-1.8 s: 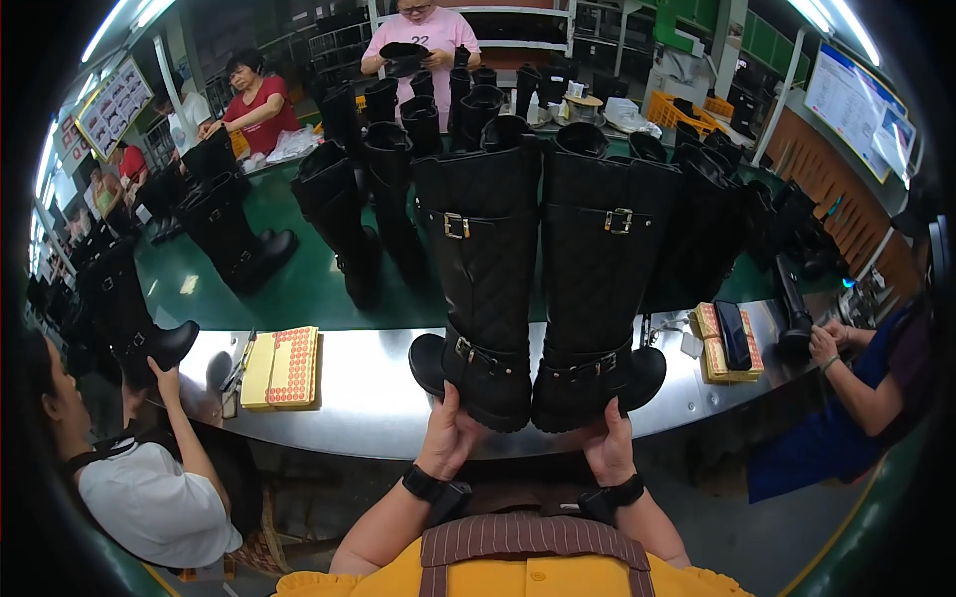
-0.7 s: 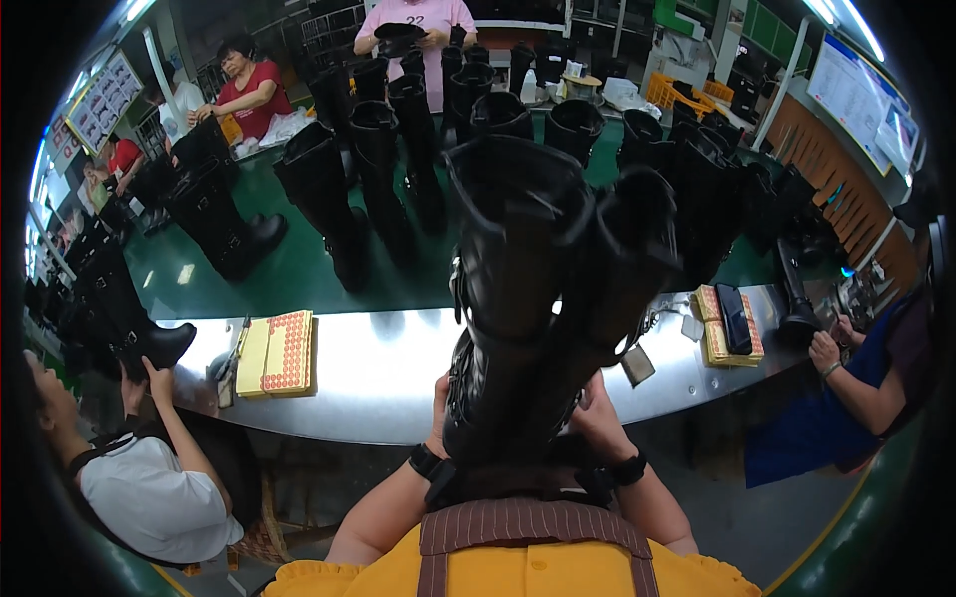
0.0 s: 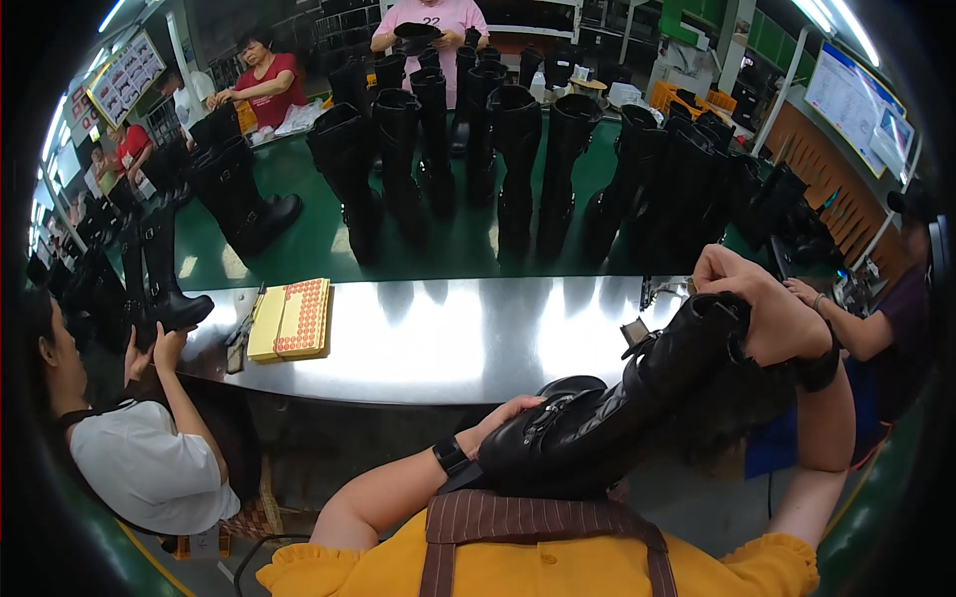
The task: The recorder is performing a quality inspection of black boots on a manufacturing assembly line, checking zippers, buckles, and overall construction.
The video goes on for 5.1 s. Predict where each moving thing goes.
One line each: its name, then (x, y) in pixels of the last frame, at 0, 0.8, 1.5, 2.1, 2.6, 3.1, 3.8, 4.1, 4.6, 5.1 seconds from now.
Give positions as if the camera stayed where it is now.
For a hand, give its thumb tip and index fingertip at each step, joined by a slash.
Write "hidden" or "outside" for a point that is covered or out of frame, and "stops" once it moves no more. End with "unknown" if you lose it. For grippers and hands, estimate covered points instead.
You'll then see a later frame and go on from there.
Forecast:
black quilted buckle boot: (612, 410) (568, 172) (545, 100) (545, 95) (545, 95) hidden hidden hidden hidden hidden
black quilted buckle boot: (657, 418) (611, 196) (579, 115) (575, 98) (575, 98) hidden hidden hidden hidden hidden
black quilted buckle boot: (515, 167) (515, 167) (515, 167) (446, 126) (423, 113) (368, 213) (360, 236) stops
black quilted buckle boot: (563, 172) (563, 172) (563, 172) (563, 172) (459, 114) (438, 196) (503, 239) stops
left hand: (538, 404)/(566, 408) (480, 298)/(501, 303) (448, 272)/(447, 271) (472, 169)/(456, 162) (451, 158)/(442, 155) (453, 264)/(430, 256) (469, 370)/(450, 350) (428, 448)/(423, 450) (433, 470)/(444, 480) (439, 446)/(440, 447)
right hand: (710, 356)/(686, 311) outside (587, 85)/(598, 88) unknown

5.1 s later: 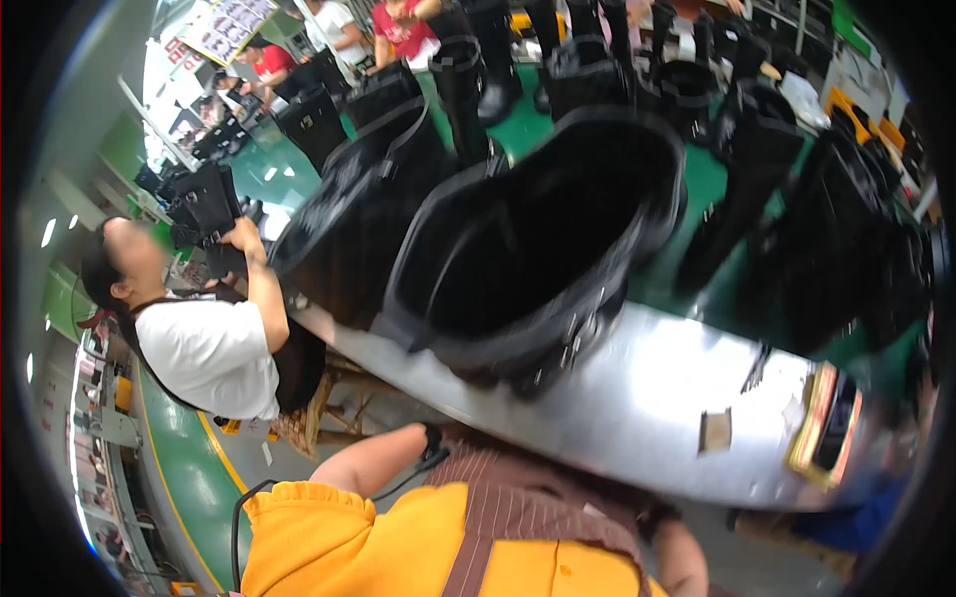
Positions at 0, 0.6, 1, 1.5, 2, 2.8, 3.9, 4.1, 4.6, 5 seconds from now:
black quilted buckle boot: (356, 224) (356, 224) (420, 262) (434, 248) (441, 235) (427, 320) (650, 492) (660, 446) (513, 263) (521, 268)
black quilted buckle boot: (538, 254) (538, 254) (620, 249) (800, 355) (806, 335) (693, 390) (806, 444) (841, 403) (711, 276) (703, 271)
left hand: (480, 435)/(485, 433) (456, 371)/(435, 316) (502, 362)/(471, 313) (513, 369)/(505, 330) (516, 361)/(517, 327) (518, 365)/(554, 349) (545, 322)/(597, 332) (537, 319)/(594, 334) (481, 333)/(544, 329) (488, 338)/(544, 333)
right hand: (643, 495)/(647, 488) (510, 414)/(606, 359) (546, 367)/(596, 317) (704, 414)/(720, 406) (700, 421)/(715, 404) (651, 417)/(629, 385) (652, 447)/(658, 404) (696, 424)/(668, 389) (700, 442)/(679, 396) (696, 430)/(673, 395)

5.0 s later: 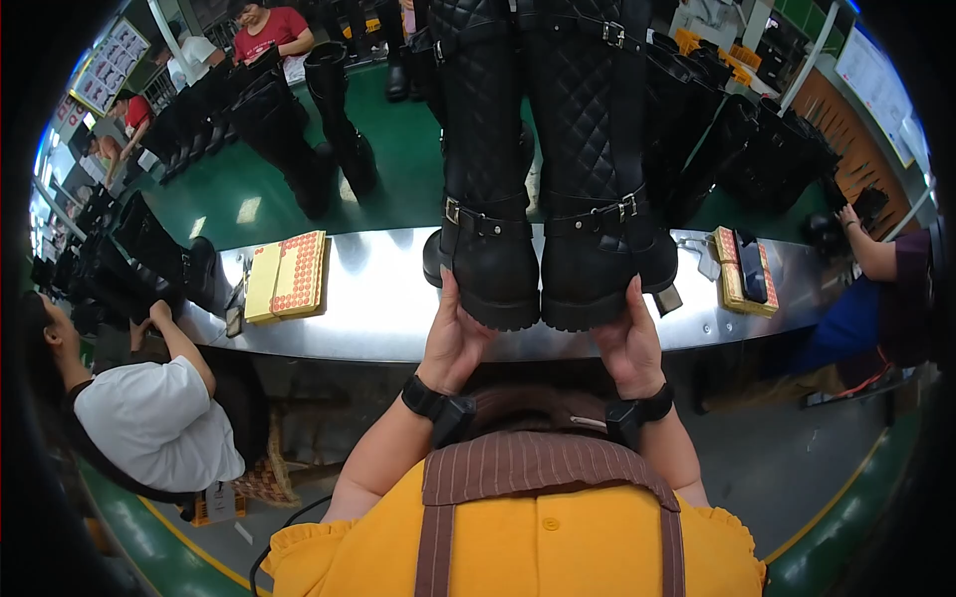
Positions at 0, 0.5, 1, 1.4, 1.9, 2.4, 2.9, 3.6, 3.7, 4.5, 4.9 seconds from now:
black quilted buckle boot: (485, 164) (487, 159) (535, 187) (620, 261) (622, 223) (599, 202) (622, 229) (655, 284) (662, 278) outside (614, 19)
black quilted buckle boot: (595, 167) (601, 165) (643, 192) (701, 277) (631, 123) (630, 117) (637, 130) (716, 305) (722, 301) outside (630, 27)
left hand: (440, 271)/(481, 260) (451, 278)/(483, 265) (482, 271)/(524, 265) (533, 278)/(558, 280) (584, 244)/(550, 180) (567, 227)/(566, 203) (580, 240)/(574, 206) (640, 319)/(626, 248) (633, 307)/(615, 231) (488, 255)/(491, 259) (477, 282)/(479, 281)
right hand: (637, 278)/(605, 268) (627, 292)/(598, 273) (584, 345)/(622, 250) (623, 306)/(621, 245) (640, 264)/(678, 190) (674, 185)/(669, 59) (748, 245)/(692, 119) (748, 291)/(750, 265) (760, 279)/(761, 254) outside outside

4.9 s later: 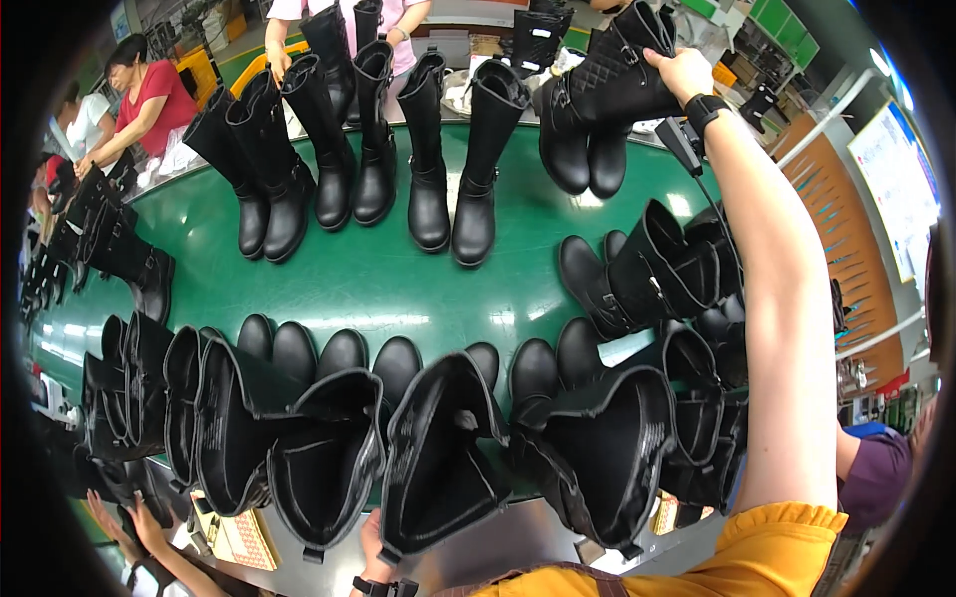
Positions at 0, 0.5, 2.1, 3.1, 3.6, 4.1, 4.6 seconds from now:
black quilted buckle boot: (595, 101) (554, 132) hidden hidden hidden hidden hidden
black quilted buckle boot: (620, 119) (588, 138) hidden hidden hidden hidden hidden
left hand: (403, 518)/(404, 513) (395, 516)/(403, 518) (351, 558)/(355, 551) outside (416, 580)/(416, 569) outside outside
right hand: (639, 51)/(668, 62) (591, 74)/(605, 55) outside outside outside outside/(564, 595) outside

